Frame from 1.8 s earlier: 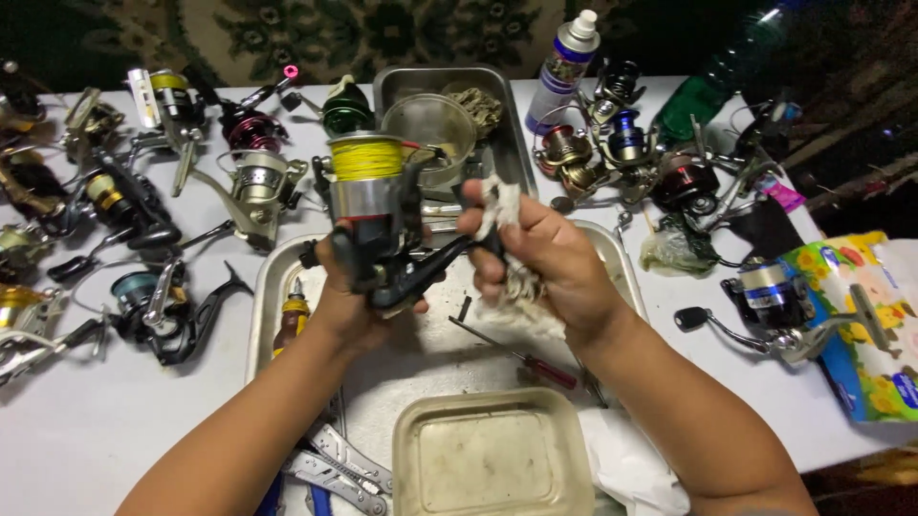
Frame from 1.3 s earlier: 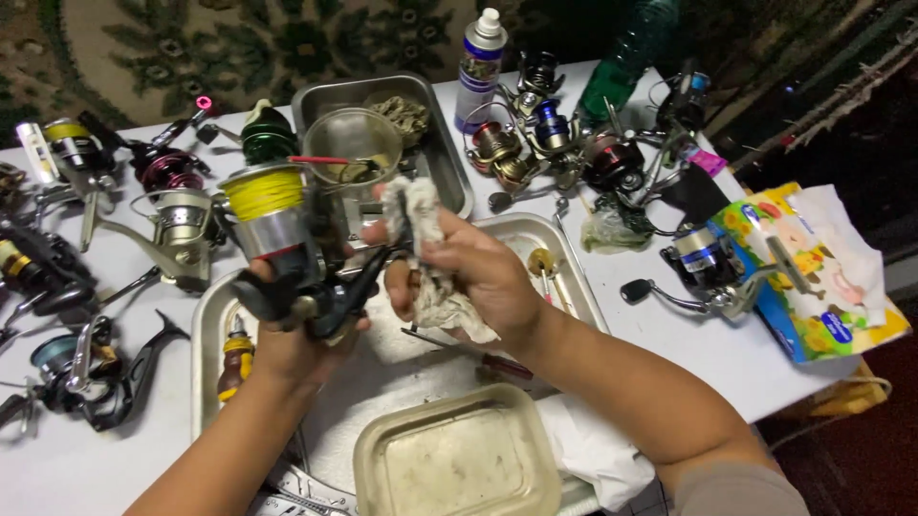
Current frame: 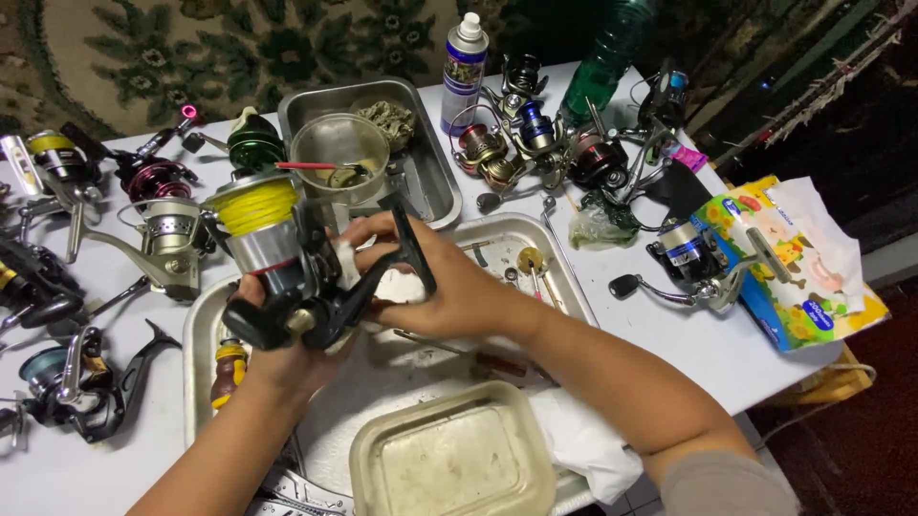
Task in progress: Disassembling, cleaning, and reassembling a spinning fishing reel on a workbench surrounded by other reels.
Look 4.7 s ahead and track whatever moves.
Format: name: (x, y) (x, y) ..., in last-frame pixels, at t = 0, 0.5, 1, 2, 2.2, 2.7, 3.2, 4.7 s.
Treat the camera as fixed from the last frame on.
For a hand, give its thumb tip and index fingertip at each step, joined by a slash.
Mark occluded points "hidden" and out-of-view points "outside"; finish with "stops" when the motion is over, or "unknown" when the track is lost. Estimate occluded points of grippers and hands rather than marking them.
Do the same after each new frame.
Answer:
black spinning reel with yellow line: (284, 265) (314, 254) (347, 209) (365, 193) (373, 179) (357, 194) (371, 191) (358, 205)
dirty white wiping rag: (384, 275) (367, 329) (348, 334) (332, 257) (334, 240) (316, 253) (325, 289) (372, 317)
left hand: (245, 277)/(328, 238) (308, 269)/(336, 242) (338, 246)/(350, 253) (344, 271)/(322, 250) (341, 265)/(330, 245) (335, 254)/(352, 256) (319, 239)/(331, 273) (377, 302)/(377, 271)
right hand: (357, 312)/(343, 270) (388, 239)/(393, 241) (456, 196)/(439, 212) (477, 195)/(460, 207) (486, 187)/(465, 201) (477, 195)/(458, 207) (483, 188)/(465, 199) (457, 200)/(442, 211)

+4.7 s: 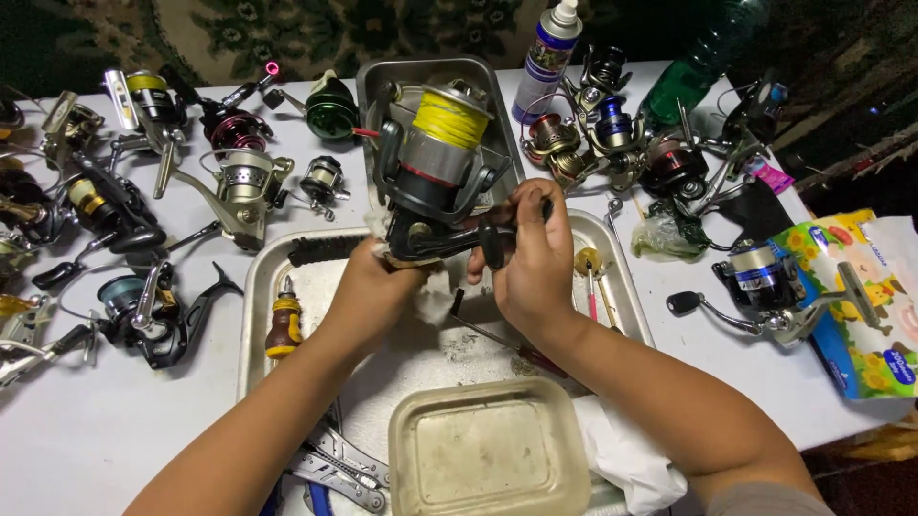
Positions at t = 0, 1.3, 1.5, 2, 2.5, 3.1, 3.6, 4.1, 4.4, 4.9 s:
black spinning reel with yellow line: (435, 179) (430, 200) (413, 206) (405, 212) (418, 213) (417, 206) (422, 203) (439, 189) (427, 190) (394, 219)
dirty white wiping rag: (427, 294) (348, 191) (429, 224) (401, 241) (390, 228) (319, 193) (299, 175) (407, 268) (439, 208) (441, 245)
left hand: (435, 279)/(438, 249) (361, 201)/(381, 191) (414, 242)/(399, 218) (410, 257)/(344, 148) (405, 244)/(424, 218) (306, 199)/(308, 155) (309, 204)/(316, 172) (387, 243)/(392, 230) (420, 226)/(402, 216) (432, 262)/(384, 193)
right hand: (540, 188)/(520, 197) (539, 179)/(520, 190) (521, 202)/(504, 209) (531, 212)/(515, 218) (532, 207)/(516, 215) (519, 195)/(509, 203) (517, 186)/(502, 197) (525, 181)/(512, 190) (505, 196)/(493, 207) (459, 245)/(458, 249)

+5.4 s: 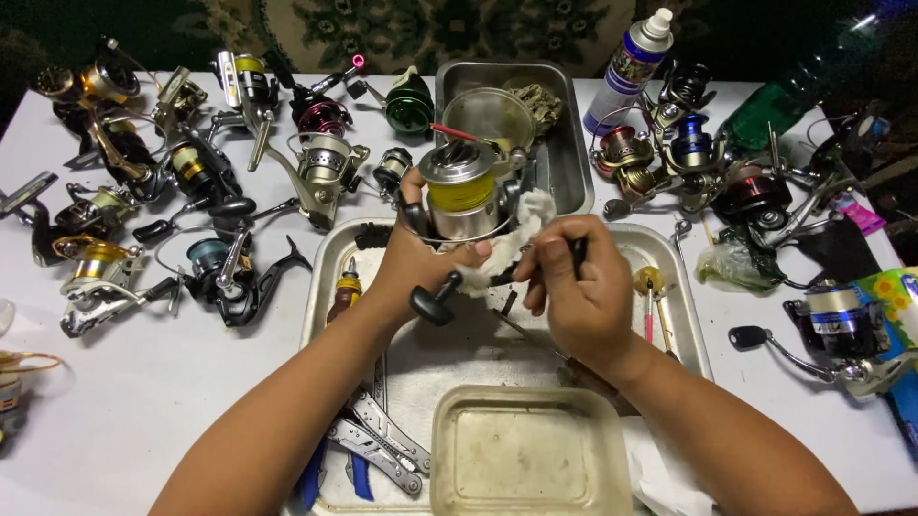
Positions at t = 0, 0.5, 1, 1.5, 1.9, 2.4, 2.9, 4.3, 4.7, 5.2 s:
black spinning reel with yellow line: (465, 215) (452, 213) (485, 225) (464, 217) (462, 219) (456, 221) (465, 241) (477, 248) (493, 270) (482, 254)
dirty white wiping rag: (514, 241) (499, 238) (504, 265) (479, 265) (489, 259) (469, 270) (483, 279) (543, 254) (552, 288) (560, 225)
left hand: (495, 246)/(445, 165) (495, 241)/(441, 172) (492, 233)/(477, 188) (474, 223)/(456, 165) (468, 238)/(456, 184) (443, 218)/(485, 212) (448, 203)/(487, 243) (475, 260)/(463, 170) (493, 281)/(476, 176) (478, 269)/(465, 173)
right hand: (556, 237)/(543, 244) (586, 210)/(555, 191) (524, 212)/(542, 204) (505, 233)/(505, 218) (524, 214)/(514, 205) (522, 231)/(500, 206) (504, 271)/(519, 245) (554, 225)/(531, 185) (539, 252)/(526, 234) (571, 213)/(564, 172)

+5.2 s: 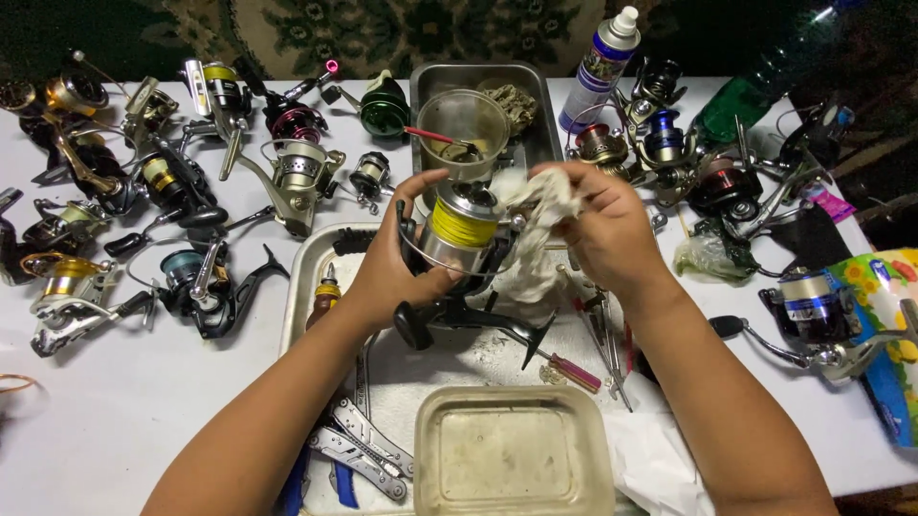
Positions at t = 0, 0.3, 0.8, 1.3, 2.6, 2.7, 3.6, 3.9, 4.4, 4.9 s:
black spinning reel with yellow line: (456, 254) (456, 256) (459, 263) (467, 274) (471, 279) (471, 280) (427, 224) (445, 234) (446, 224) (482, 197)
dirty white wiping rag: (534, 222) (552, 199) (519, 260) (555, 208) (469, 214) (468, 216) (509, 196) (483, 193) (462, 197) (441, 200)
left hand: (452, 269)/(436, 174) (458, 273)/(443, 171) (465, 280)/(451, 169) (475, 310)/(463, 194) (488, 315)/(470, 172) (487, 319)/(472, 173) (417, 213)/(443, 206) (448, 239)/(457, 223) (464, 236)/(431, 184) (434, 212)/(417, 174)
right hand: (543, 210)/(535, 169) (570, 189)/(568, 163) (517, 240)/(507, 219) (577, 168)/(574, 159) (489, 264)/(474, 232) (487, 270)/(474, 250) (539, 208)/(538, 161) (500, 230)/(479, 184) (504, 241)/(503, 189) (557, 217)/(557, 173)

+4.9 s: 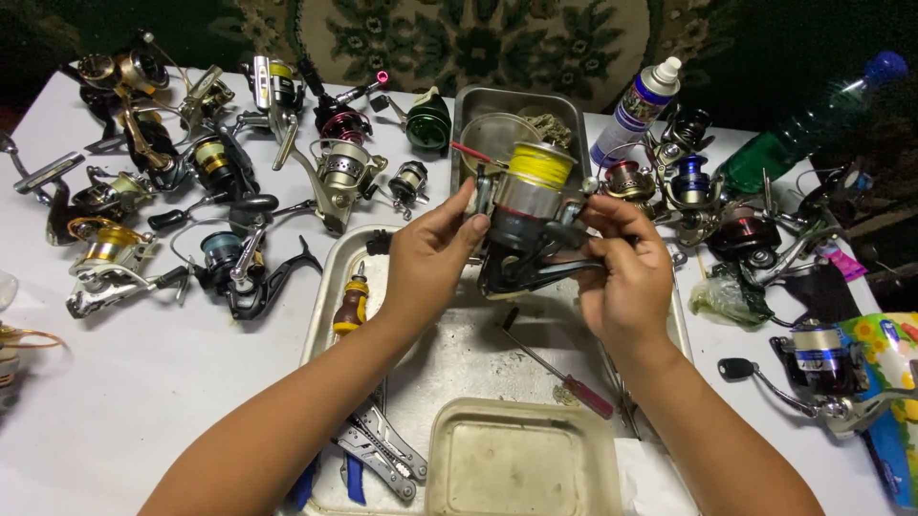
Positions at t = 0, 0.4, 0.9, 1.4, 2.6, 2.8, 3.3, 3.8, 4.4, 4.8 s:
black spinning reel with yellow line: (528, 215) (536, 209) (553, 199) (566, 195) (575, 208) (568, 206) (538, 203) (533, 204) (533, 193) (580, 171)
dirty white wiping rag: (491, 213) (474, 214) (516, 240) (517, 260) (491, 213) (486, 260) hidden hidden hidden (525, 273)
left hand: (483, 223)/(469, 186) (494, 245)/(474, 193) (516, 250)/(511, 217) (516, 262)/(534, 248) (493, 243)/(489, 206) (473, 229)/(519, 218) (488, 224)/(519, 231) (477, 214)/(514, 234) (443, 222)/(486, 210) (514, 262)/(517, 246)
right hand: (595, 242)/(601, 200) (602, 248)/(614, 200) (612, 240)/(628, 196) (624, 241)/(641, 200) (631, 210)/(610, 249) (626, 216)/(604, 247) (598, 217)/(573, 261) (602, 217)/(568, 241) (617, 223)/(573, 227) (633, 220)/(607, 220)

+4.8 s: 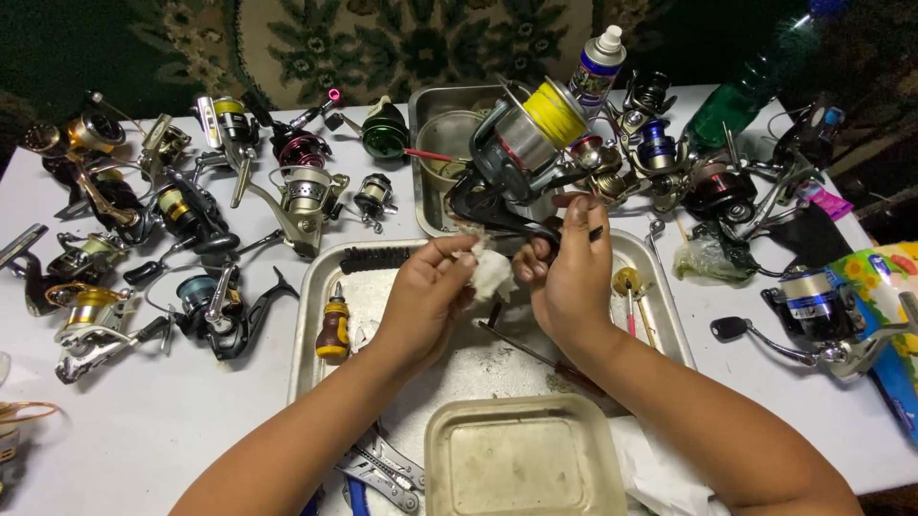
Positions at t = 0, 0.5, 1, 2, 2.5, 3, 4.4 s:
black spinning reel with yellow line: (522, 161) (478, 188) (492, 179) (450, 201) (513, 161) (512, 170) (509, 175)
dirty white wiping rag: (488, 269) (477, 270) (507, 275) (483, 293) (478, 286) (450, 268) (433, 232)
left hand: (475, 261)/(477, 244) (486, 255)/(439, 227) (483, 264)/(465, 231) (477, 259)/(438, 223) (461, 249)/(451, 213) (433, 231)/(447, 225) (458, 244)/(449, 233)
right hand: (582, 200)/(558, 204) (542, 229)/(520, 234) (574, 209)/(552, 220) (522, 247)/(498, 243) (553, 218)/(541, 206) (571, 194)/(549, 193) (564, 195)/(549, 212)

